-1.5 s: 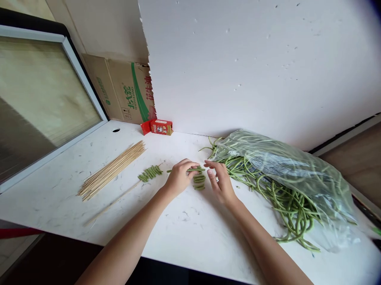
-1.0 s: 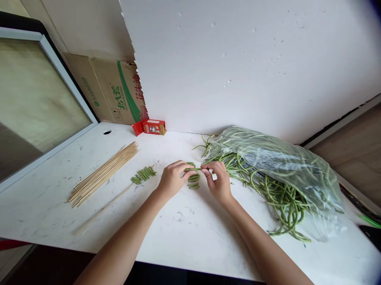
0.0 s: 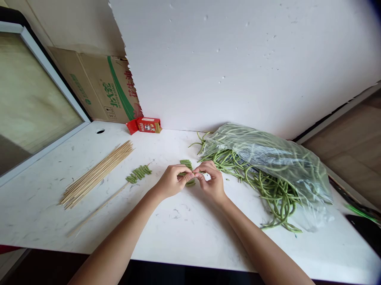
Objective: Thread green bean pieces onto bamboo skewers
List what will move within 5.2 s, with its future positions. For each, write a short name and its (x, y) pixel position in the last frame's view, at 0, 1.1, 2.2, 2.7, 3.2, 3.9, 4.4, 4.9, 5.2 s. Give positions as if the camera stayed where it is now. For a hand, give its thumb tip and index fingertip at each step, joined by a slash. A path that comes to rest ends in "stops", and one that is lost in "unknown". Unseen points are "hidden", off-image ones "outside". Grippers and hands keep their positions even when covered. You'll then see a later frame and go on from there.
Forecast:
long green bean: (188, 174) (187, 173) (168, 154) (176, 157) (180, 165) (184, 166) (185, 170) stops
left hand: (194, 174)/(194, 178) (194, 172)/(189, 182) (174, 152)/(174, 150) (179, 159)/(178, 153) (187, 167)/(188, 162) (190, 167)/(190, 165) (183, 170)/(190, 173) (189, 171)/(191, 177) (189, 169)/(191, 174)
right hand: (194, 171)/(194, 174) (199, 170)/(195, 177) (183, 156)/(180, 157) (184, 159)/(182, 150) (192, 166)/(191, 163) (193, 167)/(192, 165) (191, 170)/(190, 171) stops

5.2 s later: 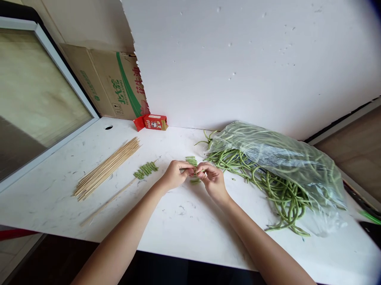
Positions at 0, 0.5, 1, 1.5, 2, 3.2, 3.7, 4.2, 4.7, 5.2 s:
long green bean: (189, 169) (184, 158) (174, 150) (177, 150) (190, 163) (193, 170) (185, 161) (172, 154) (181, 153) (193, 165)
left hand: (196, 168)/(197, 173) (188, 158)/(192, 158) (179, 150)/(182, 149) (179, 151)/(180, 149) (192, 165)/(195, 162) (199, 170)/(199, 173) (188, 156)/(187, 156) (177, 148)/(175, 149) (183, 152)/(181, 150) (197, 167)/(197, 166)
right hand: (197, 170)/(197, 172) (201, 161)/(198, 158) (190, 152)/(187, 154) (199, 151)/(188, 149) (197, 167)/(195, 163) (200, 169)/(199, 173) (207, 163)/(204, 160) (189, 152)/(185, 153) (190, 156)/(188, 152) (198, 170)/(198, 172)

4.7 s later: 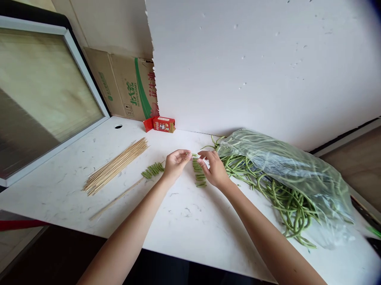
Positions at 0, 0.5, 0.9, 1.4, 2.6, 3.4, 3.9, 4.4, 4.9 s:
long green bean: (190, 155) (201, 169) (204, 174) (206, 176) (198, 168) (194, 156) stops
left hand: (193, 154)/(190, 153) (206, 170)/(204, 170) (209, 175)/(205, 182) (210, 172)/(206, 182) (205, 172)/(203, 166) (195, 155)/(198, 156) (191, 161)/(194, 162) (141, 191)/(143, 188) (135, 187)/(136, 188)
right hand: (198, 159)/(196, 155) (206, 173)/(205, 175) (206, 179)/(207, 185) (216, 176)/(213, 186) (241, 186)/(238, 178) (227, 175)/(221, 173) (233, 186)/(232, 190) (214, 184)/(210, 182) (204, 188)/(202, 187)

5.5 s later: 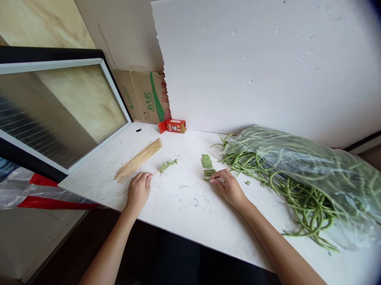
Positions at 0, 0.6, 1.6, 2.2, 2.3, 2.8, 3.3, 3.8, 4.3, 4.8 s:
bamboo skewer with green bean pieces: (155, 173) (160, 175) (161, 187) (160, 187) (160, 186) (149, 182) (148, 184) (150, 184) stops
short green bean piece: (211, 179) (216, 174) (195, 173) (193, 175) (194, 174) (176, 174) (176, 168) stops
left hand: (151, 176)/(153, 177) (156, 177)/(158, 178) (155, 190)/(158, 190) (154, 190)/(158, 191) (153, 190)/(156, 190) (146, 187)/(149, 187) (146, 187)/(150, 187) (149, 188)/(152, 187) stops
right hand: (213, 178)/(211, 178) (215, 173)/(214, 173) (196, 171)/(195, 173) (194, 172)/(193, 176) (194, 172)/(194, 176) (179, 178)/(181, 176) (178, 171)/(179, 172) (168, 179)/(169, 181) (169, 179)/(169, 181) (168, 180)/(166, 178)

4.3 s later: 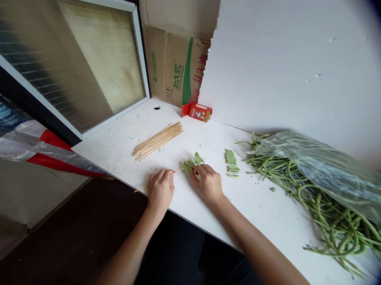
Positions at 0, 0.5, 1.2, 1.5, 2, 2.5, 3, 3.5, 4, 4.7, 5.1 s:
right hand: (194, 169)/(193, 171) (194, 170)/(190, 167) (195, 170)/(188, 166) (197, 169)/(189, 165) (202, 167)/(192, 162) (193, 173)/(189, 167) (198, 167)/(196, 167) (217, 158)/(211, 160) (210, 161)/(209, 167) (204, 170)/(206, 170) (207, 166)/(208, 168)

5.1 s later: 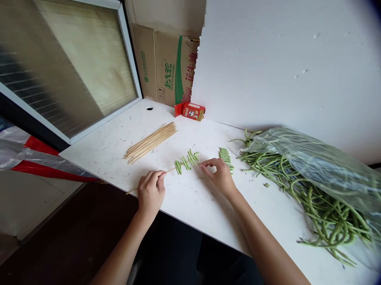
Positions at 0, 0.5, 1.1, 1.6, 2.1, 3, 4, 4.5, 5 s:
short green bean piece: (201, 165) (207, 159) (206, 162) (195, 156) (195, 156) (200, 161) stops
short green bean piece: (208, 174) (208, 174) (208, 174) (208, 174) (207, 173) (207, 160) (205, 161) stops
right hand: (201, 165)/(202, 168) (209, 157)/(204, 160) (208, 159)/(204, 162) (204, 162)/(202, 164) (205, 175)/(208, 175) (210, 159)/(204, 162) (208, 161)/(205, 163) stops

